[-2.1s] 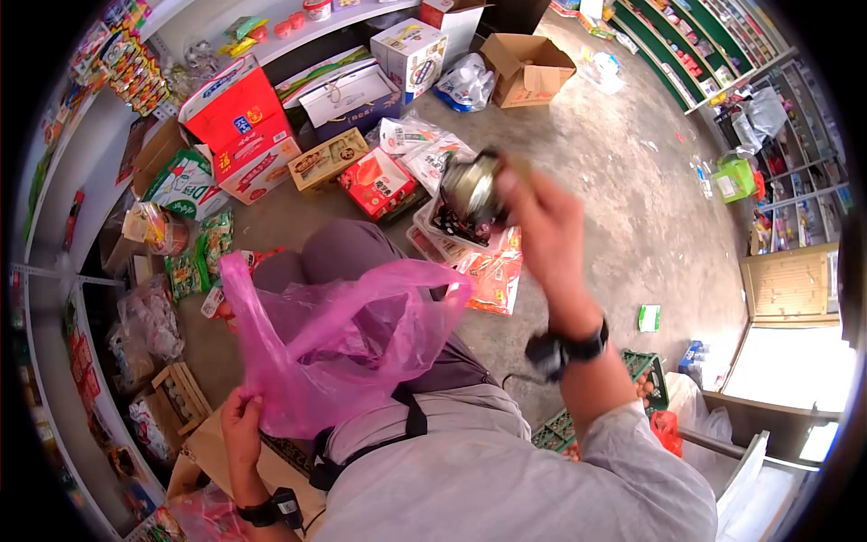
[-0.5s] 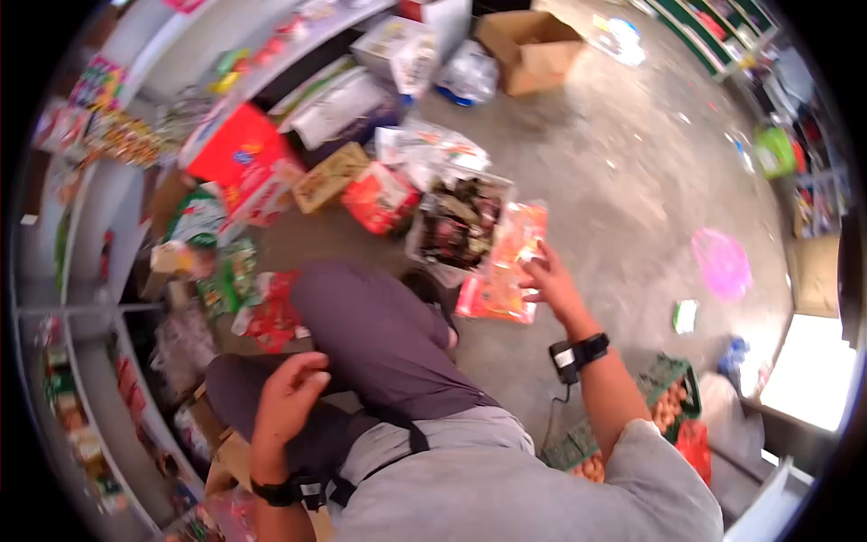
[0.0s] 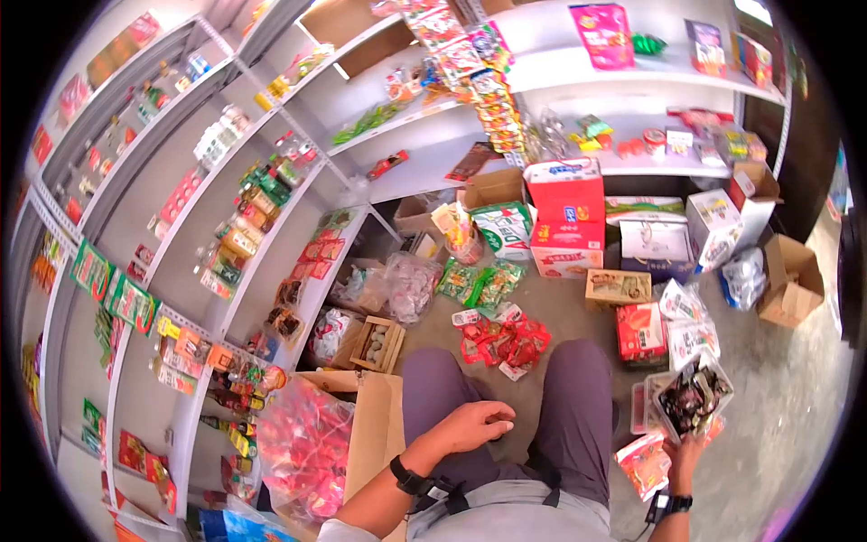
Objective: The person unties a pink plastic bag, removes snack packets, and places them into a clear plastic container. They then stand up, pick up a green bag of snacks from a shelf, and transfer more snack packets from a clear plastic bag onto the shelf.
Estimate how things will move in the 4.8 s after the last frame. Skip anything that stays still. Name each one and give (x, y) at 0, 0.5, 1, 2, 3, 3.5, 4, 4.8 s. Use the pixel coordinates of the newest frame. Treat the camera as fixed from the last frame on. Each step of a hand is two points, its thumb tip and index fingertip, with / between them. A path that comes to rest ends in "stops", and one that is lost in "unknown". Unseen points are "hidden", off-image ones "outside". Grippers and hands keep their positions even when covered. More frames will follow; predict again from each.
clear plastic container of dark snacks: (691, 396) (654, 300) (471, 195) (302, 98) (280, 100) (289, 101) (284, 99) (302, 61)
left hand: (507, 424)/(509, 415) (434, 358)/(431, 351) (424, 303)/(423, 301) (293, 127)/(306, 142) (272, 127)/(283, 126) (279, 131)/(291, 129) (275, 132)/(287, 128) (285, 68)/(277, 65)
right hand: (689, 432)/(695, 424) (678, 352)/(687, 339) (508, 233)/(516, 232) (304, 110)/(320, 105) (281, 105)/(298, 99) (289, 105)/(307, 99) (282, 101)/(297, 98) (305, 74)/(316, 76)

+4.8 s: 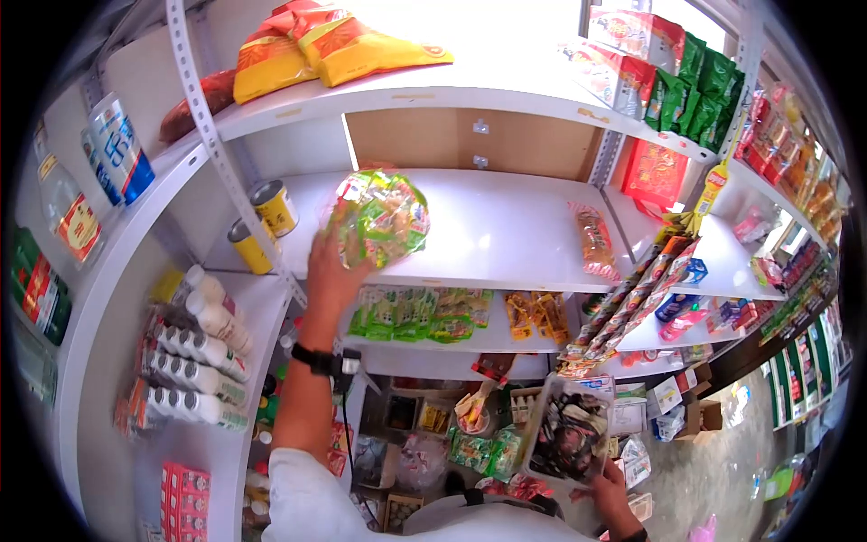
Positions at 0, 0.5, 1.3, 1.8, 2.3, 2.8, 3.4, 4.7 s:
clear plastic container of dark snacks: (570, 431) (607, 474) (599, 474) (602, 471) (592, 459) (588, 471) (560, 450) (416, 420)
bag of green snacks: (379, 218) (380, 224) (361, 234) (355, 230) (391, 405) (392, 312) (291, 283) (291, 283)
left hand: (372, 263)/(335, 228) (357, 202)/(345, 197) (334, 209)/(312, 201) (325, 183)/(325, 184) (407, 356)/(412, 354) (362, 293)/(367, 290) (474, 411)/(473, 400) (390, 459)/(391, 435)
right hand: (591, 474)/(585, 461) (615, 510)/(618, 500) (611, 511)/(607, 496) (611, 511)/(607, 498) (610, 491)/(604, 482) (603, 499)/(599, 483) (582, 479)/(579, 455) (505, 457)/(501, 447)

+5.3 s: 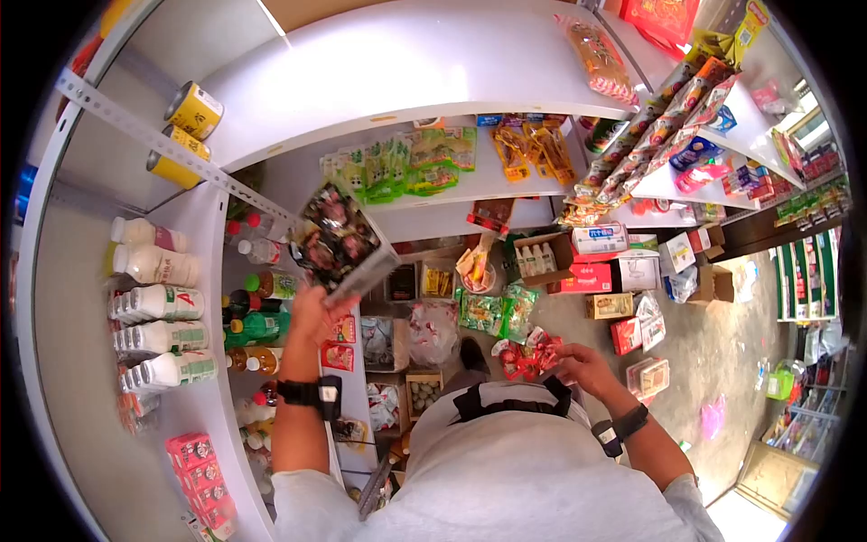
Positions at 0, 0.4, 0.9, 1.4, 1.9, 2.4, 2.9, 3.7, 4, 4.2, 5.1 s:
clear plastic container of dark snacks: (339, 241) (313, 173) (333, 130) (350, 121) stops
left hand: (323, 289)/(322, 265) (298, 203)/(307, 197) (317, 149)/(323, 144) (331, 132)/(335, 126) (328, 130)/(328, 123) (355, 192)/(358, 192) (563, 416)/(559, 409) (577, 453)/(561, 461) (551, 449)/(537, 452) (545, 447)/(531, 447) (590, 451)/(589, 452)
right hand: (563, 362)/(556, 356) (610, 414)/(609, 413) (582, 482)/(579, 486) (571, 478)/(567, 480) (569, 473)/(565, 476) (596, 462)/(591, 465) (643, 431)/(642, 420) (662, 439)/(662, 441) (643, 431)/(646, 430) (642, 423)/(648, 422) (682, 375)/(686, 368)

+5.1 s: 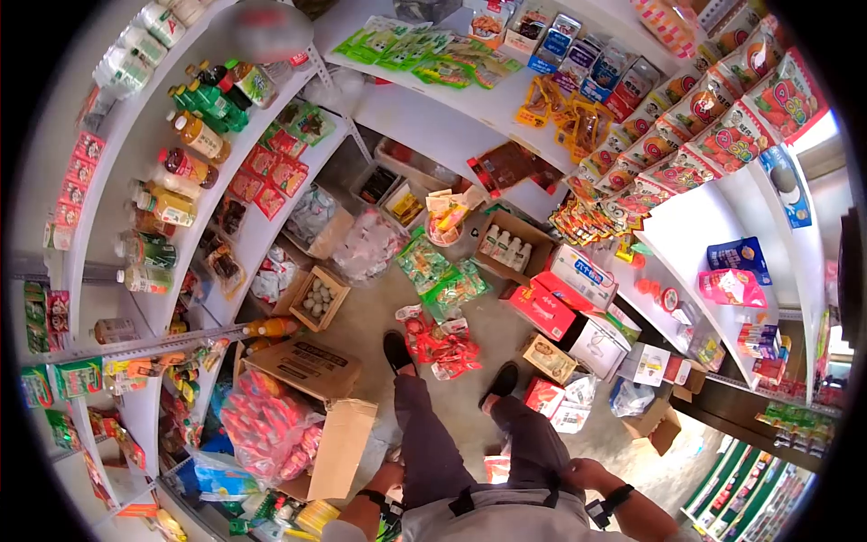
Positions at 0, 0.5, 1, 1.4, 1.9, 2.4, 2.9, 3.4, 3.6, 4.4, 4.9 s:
wooden stool: hidden hidden (407, 467) (395, 455) (440, 413) (446, 400) (437, 408) (438, 358) (434, 371) (434, 371) hidden
clear plastic bag of red snack packets: (368, 245) (368, 245) (368, 245) (368, 245) (368, 245) (368, 245) (368, 245) (368, 245) (368, 245) (364, 246) (352, 259)
left hand: (407, 471)/(406, 471) (395, 477)/(394, 473) (409, 462)/(397, 462) (408, 449)/(398, 455) (394, 417)/(383, 416) (388, 404)/(378, 395) (386, 398)/(376, 385) (377, 358)/(367, 346) (364, 340)/(353, 327) (338, 228)/(341, 232) (308, 213)/(313, 219)
right hand: (558, 476)/(568, 474) (541, 463)/(554, 461) (522, 422)/(535, 385) (510, 406)/(522, 369) (510, 378)/(534, 353) (503, 389)/(526, 375) (511, 396)/(535, 380) (524, 352)/(538, 338) (520, 359)/(535, 348) (531, 377)/(546, 371) (529, 378)/(548, 373)

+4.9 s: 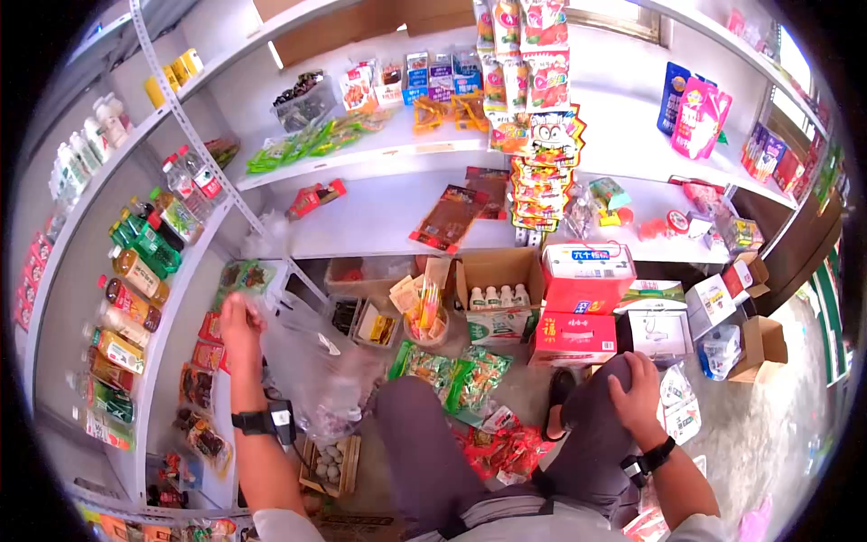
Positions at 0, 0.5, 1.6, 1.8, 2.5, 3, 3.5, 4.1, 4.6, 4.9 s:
clear plastic bag of red snack packets: (320, 369) (273, 374) (491, 388) (483, 396) (346, 403) (209, 445) (466, 363) (601, 393) (635, 368) (626, 374)
left hand: (234, 295)/(242, 304) (39, 331)/(51, 338) (466, 398)/(472, 334) (484, 404)/(499, 350) (368, 341)/(375, 312) (324, 372)/(322, 353) (456, 379)/(449, 348) (447, 408)/(441, 390) (450, 461)/(445, 454) (364, 487)/(361, 484)
right hand: (615, 380)/(631, 356) (574, 410)/(596, 364) (458, 338)/(452, 348) (390, 337)/(390, 336) (440, 31)/(454, 26) (424, 171)/(433, 169) (513, 426)/(476, 327) (614, 409)/(607, 361) (644, 408)/(648, 371) (637, 409)/(644, 377)

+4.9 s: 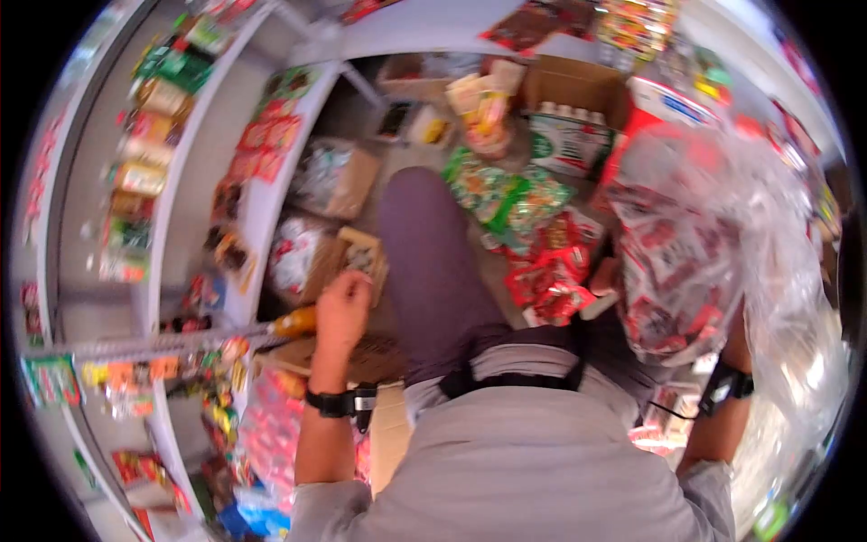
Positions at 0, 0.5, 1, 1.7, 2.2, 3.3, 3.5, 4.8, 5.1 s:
wooden stool: hidden hidden hidden (539, 336) (493, 298) hidden hidden hidden hidden
clear plastic bag of red snack packets: (698, 251) (631, 227) (627, 233) (611, 184) (544, 145) (448, 168) (411, 125) (394, 110) (384, 102)
large cardboard box with pink snack bag: (332, 400) (325, 402) (323, 421) (324, 377) (324, 377) hidden hidden hidden hidden
left hand: (372, 290)/(371, 287) (383, 384)/(380, 381) (371, 418)/(369, 413) (456, 328)/(456, 322) (429, 281)/(426, 279) (417, 156)/(440, 97) (414, 94)/(434, 69) (397, 94)/(414, 80) (391, 88)/(409, 71)
right hand: (709, 291)/(721, 259) (682, 246)/(691, 216) (671, 223)/(676, 194) (647, 185)/(646, 165) (556, 150)/(553, 144) (449, 154)/(449, 150) (419, 95)/(425, 91) outside outside

